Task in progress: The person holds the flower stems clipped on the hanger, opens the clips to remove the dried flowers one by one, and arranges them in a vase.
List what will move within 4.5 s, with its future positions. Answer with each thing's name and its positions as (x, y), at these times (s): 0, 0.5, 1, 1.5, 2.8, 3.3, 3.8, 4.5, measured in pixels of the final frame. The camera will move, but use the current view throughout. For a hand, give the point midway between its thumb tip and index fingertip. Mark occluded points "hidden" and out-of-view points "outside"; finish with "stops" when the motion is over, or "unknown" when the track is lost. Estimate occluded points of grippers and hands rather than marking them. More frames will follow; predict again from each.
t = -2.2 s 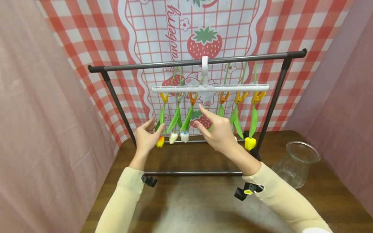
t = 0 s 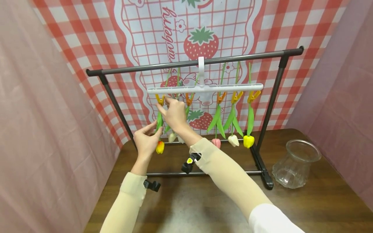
orange-yellow tulip: (160, 120) (164, 122) (159, 126) (148, 134) (159, 176) (192, 165) (196, 163) (200, 156)
left hand: (164, 124) (169, 125) (162, 127) (150, 140) (152, 184) (182, 167) (187, 166) (185, 159)
right hand: (163, 101) (166, 100) (165, 101) (167, 103) (192, 118) (207, 161) (214, 162) (220, 155)

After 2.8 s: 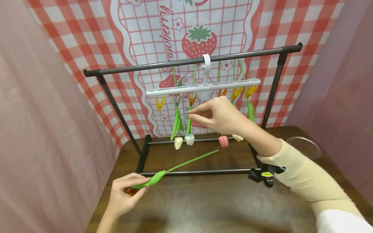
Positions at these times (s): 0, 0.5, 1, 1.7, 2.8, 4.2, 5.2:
orange-yellow tulip: (159, 176) (192, 164) (195, 162) (199, 155) (258, 99) (316, 98) (306, 115)
left hand: (152, 184) (181, 167) (187, 165) (185, 158) (172, 135) (177, 131) (181, 131)
right hand: (191, 117) (207, 160) (214, 161) (219, 154) (276, 109) (314, 115) (304, 131)

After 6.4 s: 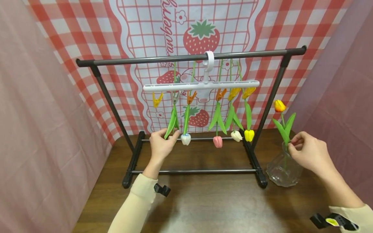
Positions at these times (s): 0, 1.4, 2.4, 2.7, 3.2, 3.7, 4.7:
cream white tulip: (174, 117) (173, 120) (173, 122) (174, 122) (173, 124) (171, 129) (143, 173)
left hand: (181, 131) (178, 132) (180, 134) (180, 135) (179, 136) (176, 141) (138, 185)
right hand: (293, 144) (217, 115) (182, 101) (180, 100) (177, 101) (175, 102) (173, 104)

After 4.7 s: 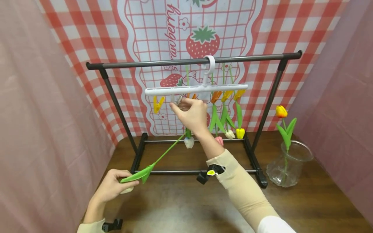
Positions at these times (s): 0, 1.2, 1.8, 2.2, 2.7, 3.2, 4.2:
cream white tulip: (147, 171) (192, 161) (198, 159) (201, 154) (222, 138) (263, 105) (323, 87)
blue-white tulip: (188, 132) (188, 132) (188, 132) (188, 132) (188, 132) (188, 132) (188, 114)
left hand: (142, 183) (182, 164) (187, 162) (190, 156) (188, 142) (184, 124) (190, 125)
right hand: (176, 105) (206, 157) (213, 160) (218, 154) (233, 143) (270, 116) (317, 100)

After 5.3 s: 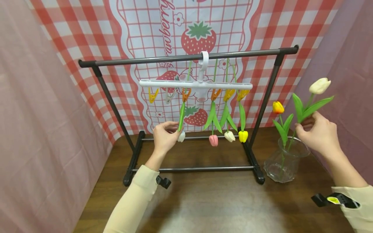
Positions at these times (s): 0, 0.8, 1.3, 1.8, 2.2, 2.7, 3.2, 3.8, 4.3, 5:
cream white tulip: (302, 116) (292, 128) (289, 131) (288, 136) stops
right hand: (301, 122) (294, 133) (293, 137) (301, 136) (328, 109) (269, 103) (223, 105) (193, 98) (188, 95) (186, 95)

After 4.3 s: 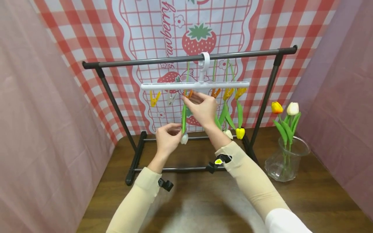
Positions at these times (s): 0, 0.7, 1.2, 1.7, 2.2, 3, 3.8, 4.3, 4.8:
blue-white tulip: (184, 117) (183, 118) (177, 124) (169, 145) (172, 160) (188, 158) (200, 147) (216, 132) (251, 94)
left hand: (186, 127) (185, 128) (178, 136) (167, 158) (166, 172) (179, 162) (189, 145) (195, 132) (206, 129)
right hand: (189, 95) (187, 96) (187, 94) (186, 97) (183, 114) (200, 156) (214, 148) (229, 135) (259, 105)

